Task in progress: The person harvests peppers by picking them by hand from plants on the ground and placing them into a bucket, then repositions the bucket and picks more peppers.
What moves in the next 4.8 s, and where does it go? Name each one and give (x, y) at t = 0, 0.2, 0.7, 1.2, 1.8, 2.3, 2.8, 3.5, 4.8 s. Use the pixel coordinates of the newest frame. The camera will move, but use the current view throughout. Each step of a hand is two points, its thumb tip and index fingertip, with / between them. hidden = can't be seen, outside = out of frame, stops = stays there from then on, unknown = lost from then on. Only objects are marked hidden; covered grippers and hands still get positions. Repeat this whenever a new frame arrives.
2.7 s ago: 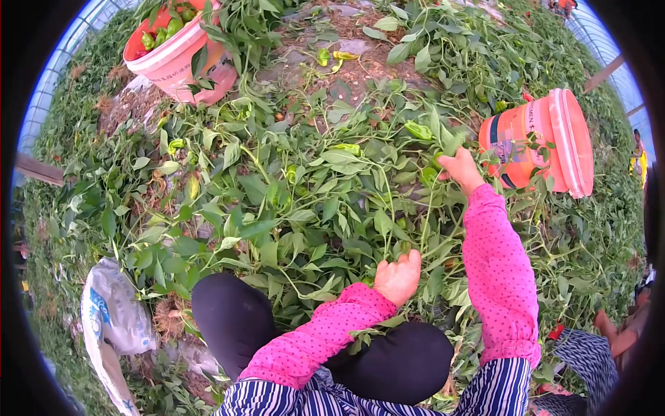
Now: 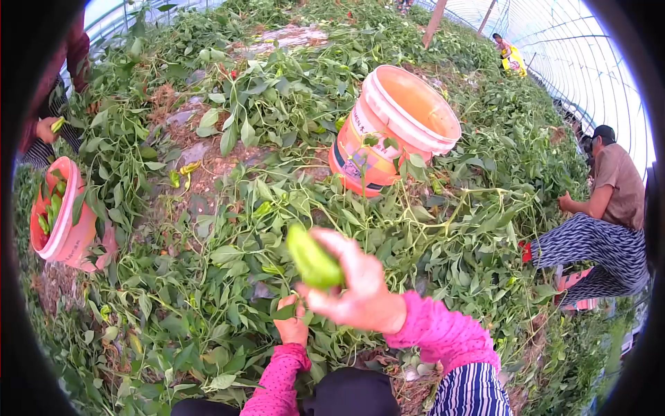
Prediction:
smooth light green pepper: (313, 259) (408, 73) hidden hidden hidden hidden hidden hidden hidden
branching leafy pepper plant: (173, 318) (173, 318) (173, 318) (173, 318) (166, 309) (181, 307) (181, 332) (148, 335) (149, 335)
long-stemmed pepper plant: (291, 265) (317, 265) (282, 320) (288, 296) (232, 321) stops
left hand: (297, 306)/(292, 295) (309, 312)/(305, 298) (351, 342)/(343, 311) (323, 324)/(312, 298) (213, 317)/(183, 317) (185, 328)/(187, 326) (170, 360)/(168, 345) (179, 352)/(186, 343) (145, 340)/(149, 341)
right hand: (306, 284)/(320, 230) (387, 90)/(415, 70) (253, 278)/(256, 264) (299, 250)/(300, 242) (277, 267)/(274, 245) (271, 279)/(270, 274) (245, 271)/(243, 265) (178, 342)/(177, 332) (260, 204)/(250, 201)

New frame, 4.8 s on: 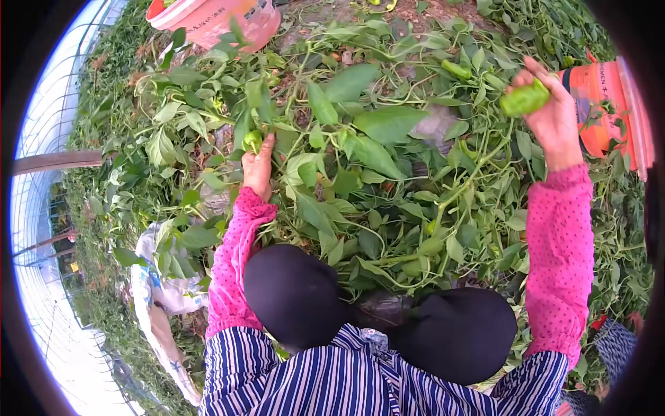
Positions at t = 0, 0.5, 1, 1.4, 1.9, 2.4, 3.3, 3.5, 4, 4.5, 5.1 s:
long wrinkled green pepper: (525, 100) (531, 265) (494, 268) (466, 270) (472, 263) (481, 254) (446, 176) (447, 178) (478, 222) (450, 221) (430, 220)
green pepper with orange tip: hidden hidden hidden hidden (323, 106) (305, 87) (390, 145) (393, 151) (397, 147) hidden hidden
branching leafy pepper plant: (281, 130) (283, 115) (284, 110) (284, 110) (284, 110) (284, 110) (284, 110) (284, 110) (284, 110) (304, 123) (303, 120)
long-stemmed pepper plant: (462, 187) (462, 187) (462, 187) (462, 187) (462, 187) (462, 187) (462, 187) (462, 187) (462, 187) (462, 187) (407, 132)
left hand: (271, 134)/(275, 138) (299, 124)/(285, 125) (360, 192)/(368, 184) (368, 208)/(372, 202) (324, 114)/(315, 104) (270, 88)/(304, 91) (339, 129)/(369, 117) (343, 133)/(375, 121) (323, 171)/(321, 163) (349, 220)/(331, 177) (333, 209)/(336, 182)
right hand: (541, 73)/(523, 60) (525, 232)/(516, 234) (446, 246)/(441, 243) (442, 239)/(443, 241) (445, 238)/(442, 236) (463, 217)/(457, 219) (408, 176)/(418, 131) (412, 177)/(416, 139) (465, 173)/(463, 151) (452, 269)/(454, 259) (419, 190)/(414, 186)

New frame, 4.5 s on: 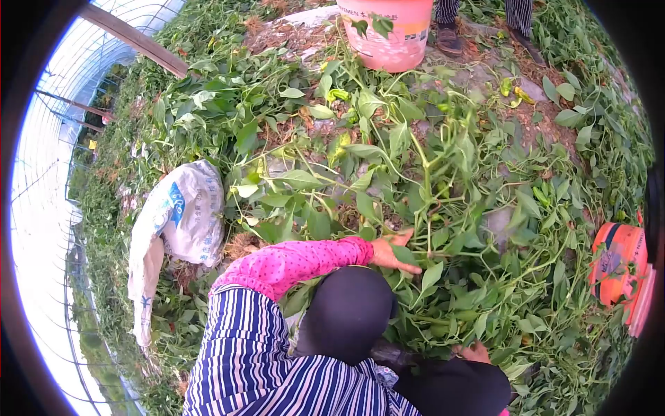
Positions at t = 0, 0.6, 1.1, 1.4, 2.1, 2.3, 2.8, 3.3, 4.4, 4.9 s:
long wrinkled green pepper: (492, 310) (469, 302) (463, 333) (460, 346) (465, 256) (469, 257) (463, 257) (512, 273) hidden (519, 346)
withered orange-brown pepper: hidden hidden hidden hidden (543, 248) (543, 248) (543, 248) (543, 248) hidden (517, 324)
branching leafy pepper plant: (421, 172) (417, 167) (423, 176) (434, 186) (442, 177) (443, 173) (447, 171) (442, 169) (442, 173) (436, 170)
long-stemmed pepper plant: (504, 286) (491, 225) (506, 249) (493, 252) (560, 208) stops
left hand: (415, 273)/(412, 227) (402, 256)/(411, 233) (416, 249)/(407, 206) (437, 236)/(424, 218) (438, 254)/(432, 215) (442, 253)/(429, 214) (450, 248)/(425, 212) (453, 234)/(425, 198) (437, 223)/(421, 202) (437, 223)/(421, 198)
right hand: (461, 348)/(465, 340) (473, 274)/(470, 269) (471, 350)/(465, 354) (474, 323)/(473, 320) (467, 227)/(463, 228) (469, 227)/(465, 228) (463, 227)/(459, 227) (527, 245)/(534, 239) (489, 329)/(485, 336) (527, 312)/(516, 318)

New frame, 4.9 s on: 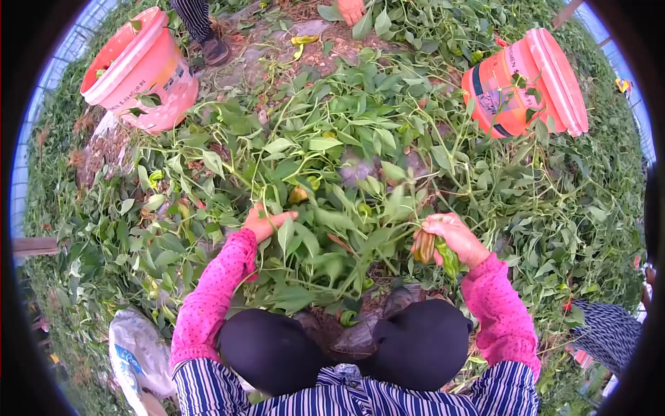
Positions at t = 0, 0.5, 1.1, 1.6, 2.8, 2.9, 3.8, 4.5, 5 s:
withered orange-brown pepper: (423, 245) (395, 274) hidden hidden hidden hidden hidden hidden hidden
branching leafy pepper plant: (244, 182) (296, 189) (296, 189) (296, 189) (202, 224) (151, 257) (141, 195) (289, 175) (289, 175)
long-stemmed pepper plant: (327, 135) (327, 135) (327, 135) (327, 135) (322, 156) (276, 158) (238, 214) stops
uprooted forked pepper plant: (483, 198) (483, 198) (483, 198) (483, 198) hidden hidden hidden (496, 210) (426, 165)
left hand: (289, 218)/(267, 205) (378, 289)/(399, 241) (402, 303)/(385, 291) (312, 253)/(313, 230) (281, 256)/(268, 232) (243, 270)/(224, 243) (123, 216)/(118, 210) (367, 194)/(376, 182) (498, 272)/(513, 262)
right hand: (425, 225)/(420, 237) (386, 266)/(390, 262) (452, 202)/(458, 203) (577, 52)/(583, 45) (309, 222)/(307, 219) (305, 236)/(289, 228) (245, 133)/(254, 103) (512, 242)/(519, 235) (436, 223)/(451, 204)

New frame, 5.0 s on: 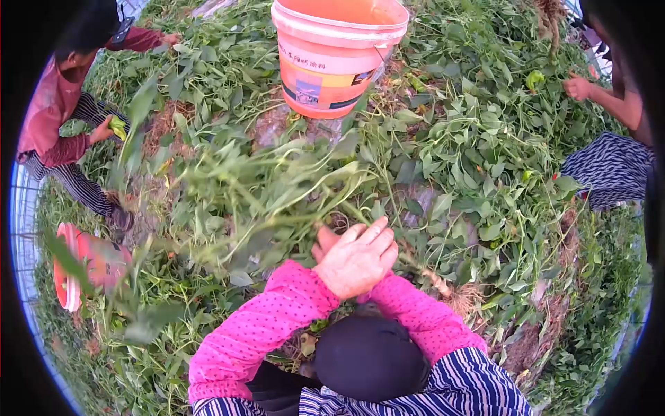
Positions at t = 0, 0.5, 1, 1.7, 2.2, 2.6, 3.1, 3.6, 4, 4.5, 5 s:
uprooted broad-leaved pepper plant: hidden (247, 248) (229, 262) (191, 273) (205, 266) (205, 234) (213, 246) (206, 250) (199, 250) (218, 283) (218, 283)
left hand: (378, 264)/(389, 243) (312, 285)/(294, 274) (297, 325)/(286, 317) (189, 313)/(182, 310) (199, 307)/(178, 273) (243, 285)/(234, 261) (238, 283)/(233, 268) (238, 286)/(231, 274) (234, 280)/(223, 273) (258, 350)/(252, 338) (308, 410)/(308, 392)
right hand: (318, 247)/(321, 221) (310, 335)/(292, 312) (353, 309)/(342, 290) (262, 288)/(253, 278) (279, 299)/(268, 285) (287, 294)/(282, 277) (376, 189)/(393, 169) (368, 227)/(374, 213) (289, 210)/(295, 201) (260, 244)/(266, 242) (389, 315)/(392, 318)

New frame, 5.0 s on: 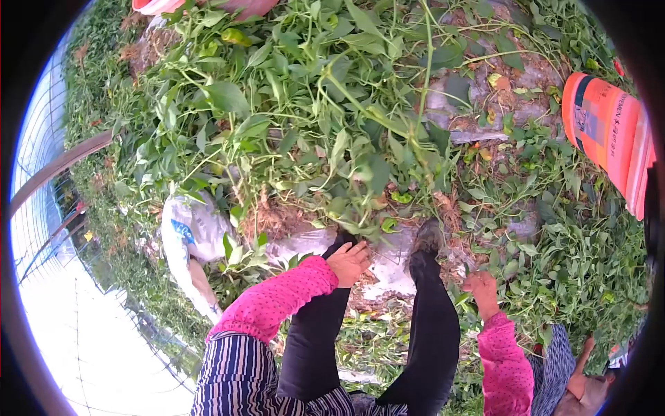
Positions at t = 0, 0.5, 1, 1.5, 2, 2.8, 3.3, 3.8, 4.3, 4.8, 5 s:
orange bucket with dark stripe: (611, 135) (611, 135) (611, 135) (611, 135) (615, 205) hidden hidden hidden hidden hidden hidden
left hand: (357, 271)/(370, 258) (310, 321)/(309, 305) (264, 347)/(264, 332) (294, 335)/(290, 322) (351, 370)/(357, 343) unknown
right hand: (469, 276)/(467, 278) (430, 362)/(444, 353) (410, 413)/(425, 412) (520, 357)/(521, 357) (616, 263)/(611, 268) unknown

